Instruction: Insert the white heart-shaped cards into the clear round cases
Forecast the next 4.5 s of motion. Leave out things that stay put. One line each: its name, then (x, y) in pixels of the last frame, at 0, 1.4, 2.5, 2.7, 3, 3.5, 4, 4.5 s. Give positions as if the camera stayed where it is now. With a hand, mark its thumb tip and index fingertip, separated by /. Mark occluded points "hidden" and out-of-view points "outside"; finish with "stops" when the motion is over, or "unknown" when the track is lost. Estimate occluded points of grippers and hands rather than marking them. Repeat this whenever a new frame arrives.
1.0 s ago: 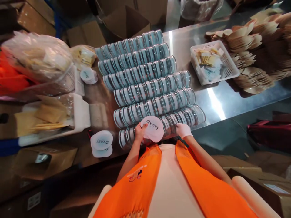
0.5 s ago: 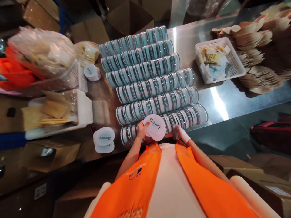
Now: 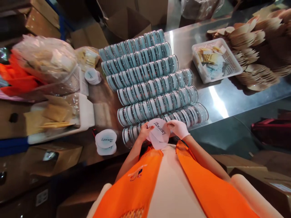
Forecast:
stack of white heart-shaped cards: (157, 134) (147, 130) (142, 133) (141, 132) (141, 132) (141, 132) (140, 148) (134, 138)
white heart-shaped card: (161, 129) (168, 132) hidden hidden hidden hidden hidden hidden
white heart-shaped card: hidden hidden hidden hidden hidden hidden (160, 130) (155, 134)
left hand: (154, 126)/(153, 125) (141, 126)/(140, 125) (135, 130)/(135, 129) (133, 129)/(134, 128) (133, 129)/(134, 127) (134, 130)/(135, 129) (134, 145)/(133, 141) (127, 135)/(128, 131)
right hand: (168, 126)/(166, 123) (170, 131)/(169, 133) (167, 129)/(168, 130) (165, 129)/(165, 130) (165, 131)/(164, 130) (159, 131)/(160, 131) (166, 132)/(166, 133) (158, 133)/(160, 134)

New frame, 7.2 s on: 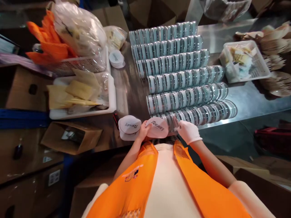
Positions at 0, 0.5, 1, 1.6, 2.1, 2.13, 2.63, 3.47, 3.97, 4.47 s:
stack of white heart-shaped cards: (157, 127) (157, 127) (156, 127) (155, 135) (154, 131) (154, 131) (155, 132) (154, 132) stops
white heart-shaped card: hidden hidden hidden (175, 126) (171, 129) (171, 129) (169, 128) (170, 133) (165, 128) hidden
left hand: (152, 123)/(151, 123) (152, 123)/(150, 123) (152, 124)/(150, 123) (151, 129)/(151, 126) (149, 127)/(149, 124) (149, 127)/(149, 124) (151, 129)/(150, 126) (150, 128)/(150, 126) stops
right hand: (180, 125)/(180, 126) (176, 124)/(174, 123) (172, 128)/(171, 131) (180, 126)/(180, 128) (177, 130)/(177, 133) (177, 130)/(176, 133) (173, 129)/(174, 131) (174, 134)/(174, 136) (167, 130)/(166, 130) (165, 134)/(162, 135)

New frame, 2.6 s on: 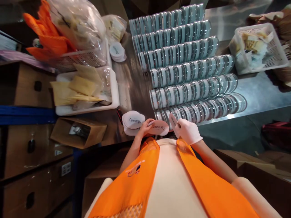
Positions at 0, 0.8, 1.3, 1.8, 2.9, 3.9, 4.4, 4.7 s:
stack of white heart-shaped cards: (159, 128) (159, 127) (157, 127) (158, 126) (146, 129) (132, 123) stops
left hand: (155, 124)/(154, 122) (154, 124)/(154, 121) (154, 124)/(153, 121) (154, 122)/(152, 121) (140, 126)/(141, 122) (158, 120)/(156, 114) (159, 122)/(155, 116) (159, 122)/(157, 117)
right hand: (178, 124)/(179, 127) (179, 129)/(179, 131) (171, 125)/(170, 126) (170, 129)/(167, 130) (177, 124)/(177, 127) (160, 127)/(159, 129) (157, 133)/(157, 136) (158, 130)/(160, 136)

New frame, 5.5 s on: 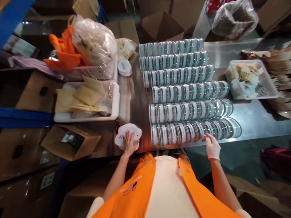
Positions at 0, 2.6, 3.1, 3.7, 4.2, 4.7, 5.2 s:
row of clear round cases: (193, 131) (204, 134) (196, 134) stops
left hand: (138, 138)/(135, 132) (172, 131)/(164, 126) (225, 140)/(227, 127) (227, 136)/(223, 124) (220, 125)/(218, 123) unknown
right hand: (207, 136)/(206, 134) (239, 127)/(235, 125) (229, 126)/(227, 125) (227, 131)/(225, 132) (225, 144)/(221, 143) (226, 138)/(223, 129) (221, 130)/(217, 127)

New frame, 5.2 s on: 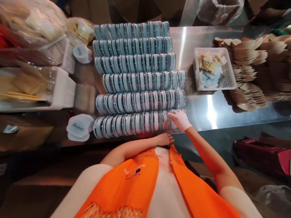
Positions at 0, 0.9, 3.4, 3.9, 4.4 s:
right hand: (171, 118)/(169, 116) (166, 116)/(166, 115) (149, 115)/(149, 114) unknown

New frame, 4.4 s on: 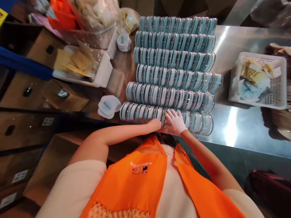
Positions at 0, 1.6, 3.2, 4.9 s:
left hand: (159, 124)/(159, 125) (145, 107)/(147, 108) (129, 112)/(133, 108) unknown
right hand: (166, 125)/(165, 113) (148, 128)/(148, 127) unknown

